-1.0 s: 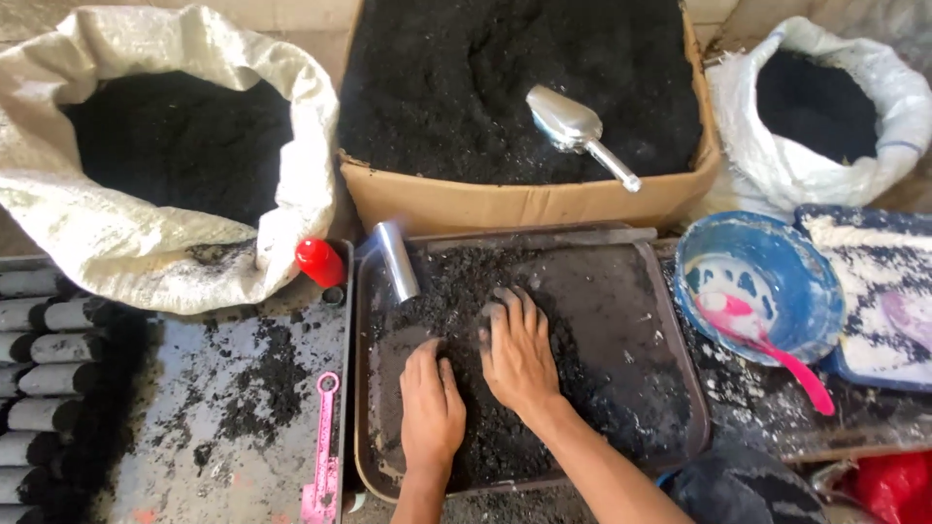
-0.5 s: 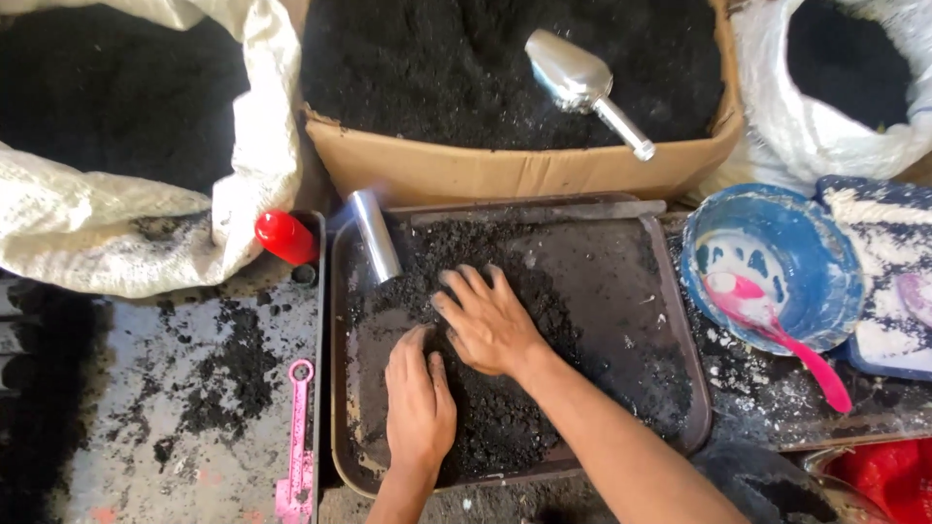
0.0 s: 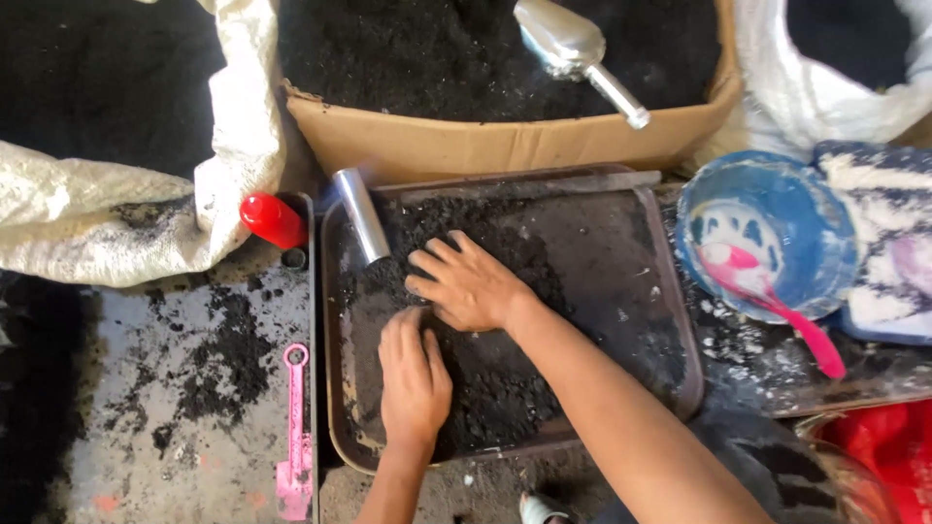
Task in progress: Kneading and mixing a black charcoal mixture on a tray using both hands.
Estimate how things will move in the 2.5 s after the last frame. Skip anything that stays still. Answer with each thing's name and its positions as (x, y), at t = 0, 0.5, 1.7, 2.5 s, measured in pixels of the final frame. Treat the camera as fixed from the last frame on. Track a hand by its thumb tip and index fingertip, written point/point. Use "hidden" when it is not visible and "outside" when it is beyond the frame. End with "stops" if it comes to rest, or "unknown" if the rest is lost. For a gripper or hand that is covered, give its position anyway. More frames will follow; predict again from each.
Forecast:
left hand: (428, 334)/(426, 310) (425, 318)/(403, 280) (472, 325)/(434, 261) (468, 340)/(436, 261)
right hand: (435, 304)/(414, 281) (481, 287)/(482, 236) (485, 374)/(493, 279) (505, 398)/(492, 276)

